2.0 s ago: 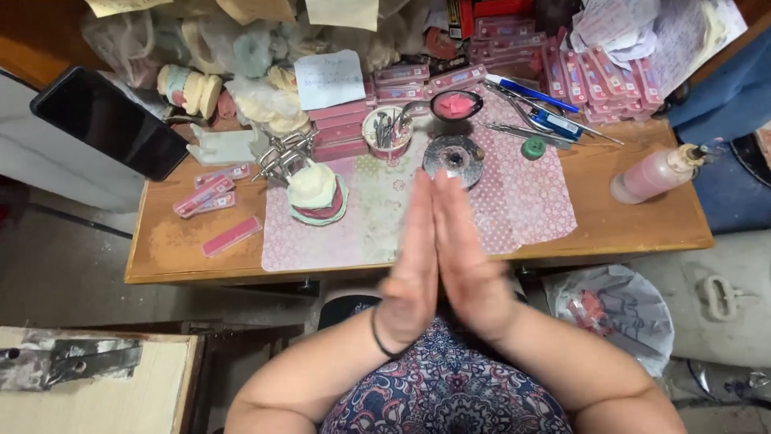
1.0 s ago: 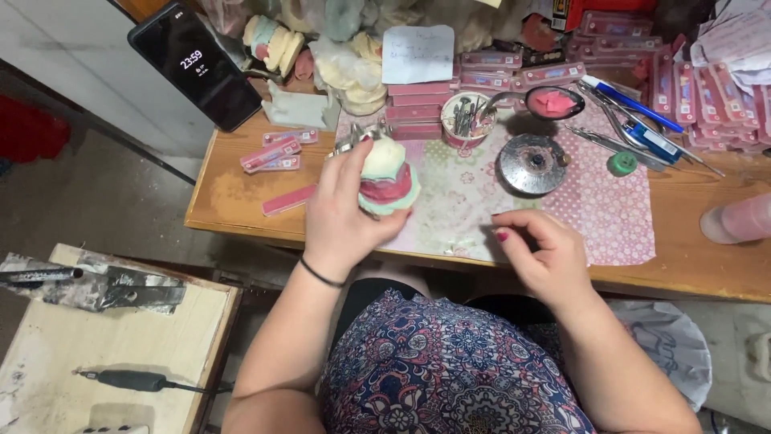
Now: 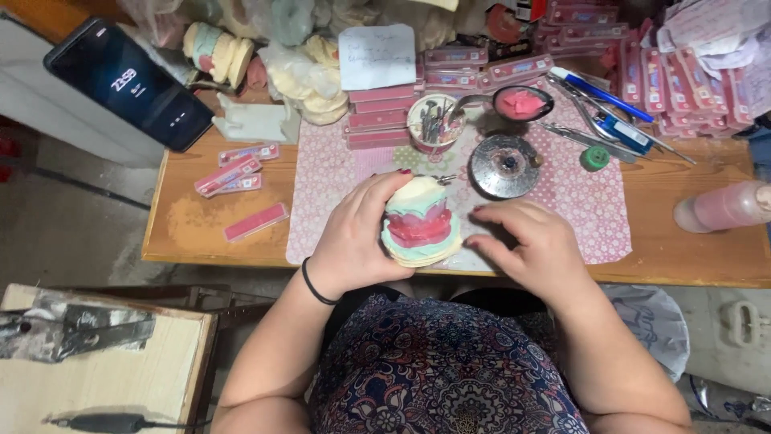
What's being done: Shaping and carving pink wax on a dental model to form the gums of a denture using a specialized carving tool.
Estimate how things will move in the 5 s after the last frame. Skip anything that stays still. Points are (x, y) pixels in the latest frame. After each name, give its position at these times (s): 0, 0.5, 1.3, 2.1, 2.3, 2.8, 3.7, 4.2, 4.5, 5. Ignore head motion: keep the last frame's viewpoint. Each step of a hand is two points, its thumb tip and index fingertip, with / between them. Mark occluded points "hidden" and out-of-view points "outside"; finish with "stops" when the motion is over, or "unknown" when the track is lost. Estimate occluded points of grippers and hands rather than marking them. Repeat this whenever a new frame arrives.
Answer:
dental model with pink wax on articulator: (420, 222) (427, 211) (425, 205) (427, 209) (426, 207) (423, 206) (402, 193) (408, 201) stops
metal wax carving tool: (573, 134) (573, 134) (573, 134) (573, 134) (573, 134) (573, 134) (593, 204) (528, 232) (508, 241) (493, 246)
round metal spirit burner: (505, 166) (505, 166) (505, 153) stops
left hand: (415, 263)/(413, 176) (426, 249)/(417, 163) (424, 239)/(417, 160) (425, 245)/(421, 161) (423, 243)/(418, 160) (420, 238)/(415, 157) (421, 231)/(380, 147) (415, 239)/(389, 151) (414, 239)/(391, 153) (415, 242)/(396, 157)
right hand: (468, 242)/(473, 216) (571, 142)/(563, 114) (530, 180)/(544, 138) (605, 190)/(596, 170) (608, 187)/(596, 174) (621, 126)/(610, 127) (598, 196)/(603, 172) (495, 251)/(522, 220) (476, 273)/(495, 237) (451, 296)/(479, 217)

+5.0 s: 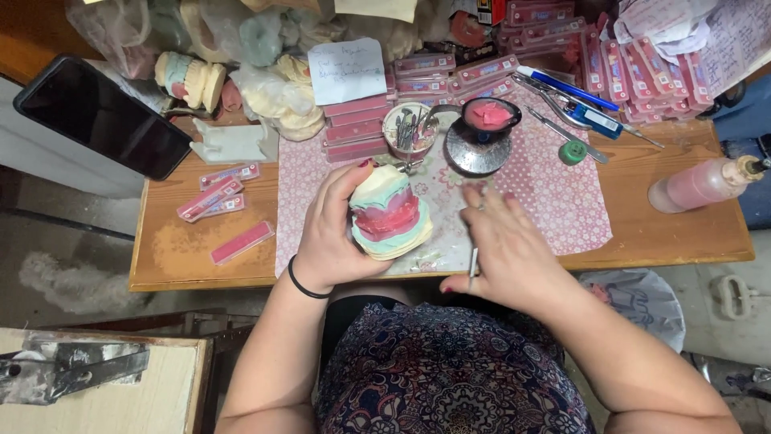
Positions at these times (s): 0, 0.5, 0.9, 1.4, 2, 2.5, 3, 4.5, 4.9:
dental model with pink wax on articulator: (388, 213) (392, 217) (393, 215) (391, 209) (372, 195) (383, 206) (399, 215) stops
metal wax carving tool: (476, 245) (553, 265) (489, 242) (660, 300) (662, 295) (615, 213) (549, 149) stops
left hand: (397, 248)/(368, 167) (406, 249)/(372, 176) (400, 252)/(375, 167) (400, 245)/(369, 164) (398, 226)/(337, 157) (408, 237)/(350, 163) (399, 252)/(392, 176) (406, 254)/(383, 167) (414, 254)/(390, 172)
right hand: (439, 297)/(459, 218) (503, 268)/(575, 219) (452, 260)/(489, 203) (639, 267)/(713, 257) (633, 275)/(708, 251) (594, 190)/(594, 202) (544, 140)/(533, 136) (565, 138)/(540, 136) (556, 140)/(538, 139)

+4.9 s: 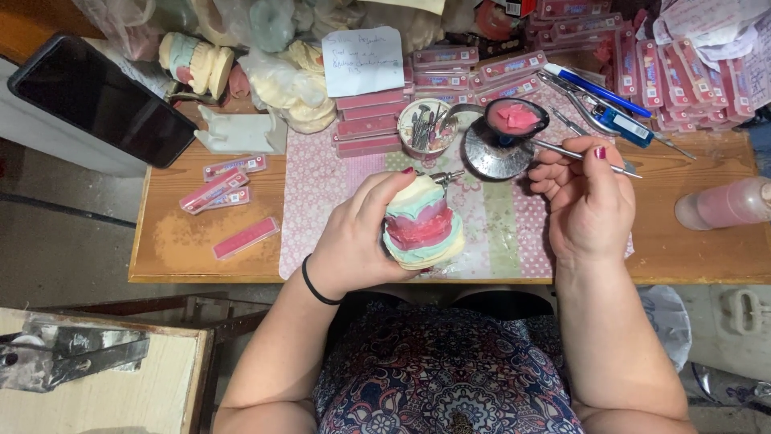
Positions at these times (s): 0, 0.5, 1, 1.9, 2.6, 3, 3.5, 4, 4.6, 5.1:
right hand: (590, 149)/(569, 147) (601, 149)/(572, 146) (603, 149)/(573, 146) (601, 148)/(572, 144) (601, 149)/(572, 145) (599, 149)/(571, 145) (598, 150)/(571, 146) (599, 149)/(570, 146) (609, 149)/(582, 146) (607, 148)/(581, 146)

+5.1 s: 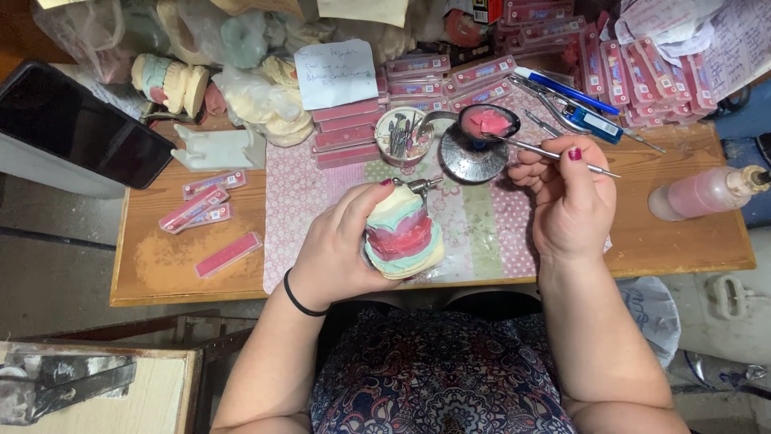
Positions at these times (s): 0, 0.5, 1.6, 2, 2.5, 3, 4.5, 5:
metal wax carving tool: (554, 156) (555, 156) (550, 177) (487, 248) (511, 243) (559, 151) (497, 245) (570, 155)
right hand: (575, 149)/(550, 148) (574, 150)/(550, 149) (562, 166)/(543, 167) (500, 246)/(478, 244) (528, 241)/(511, 243) (575, 142)/(556, 143) (502, 248)/(487, 247) (592, 143)/(567, 145)

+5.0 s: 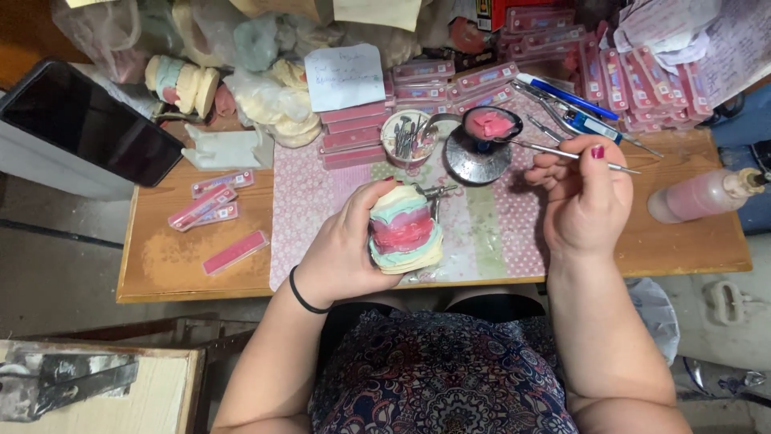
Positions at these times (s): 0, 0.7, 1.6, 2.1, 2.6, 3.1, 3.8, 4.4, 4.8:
metal wax carving tool: (571, 156) (574, 154) (537, 93) (554, 109) (549, 103) (556, 102) (554, 162) stops
right hand: (592, 144)/(568, 146) (588, 145)/(570, 145) (517, 117)/(519, 112) (523, 114)/(539, 111) (534, 122)/(532, 113) (545, 116)/(541, 110) (560, 157)/(542, 151) (557, 160)/(540, 153) (563, 158)/(544, 156)

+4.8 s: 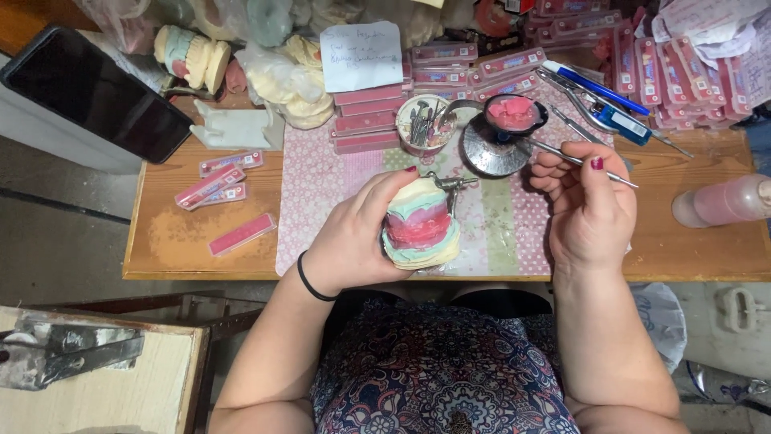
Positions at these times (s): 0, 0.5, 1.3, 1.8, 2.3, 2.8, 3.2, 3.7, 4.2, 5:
metal wax carving tool: (582, 163) (585, 164) (585, 157) (583, 158) (582, 158) (590, 173) (501, 250) (527, 238) (593, 146) (575, 189)
right hand: (591, 155)/(570, 152) (598, 159)/(572, 150) (605, 153)/(580, 147) (600, 155)/(577, 147) (603, 155)/(577, 147) (602, 167)/(584, 158) (515, 257)/(493, 249) (534, 247)/(515, 242) (614, 141)/(595, 137) (591, 174)/(573, 169)

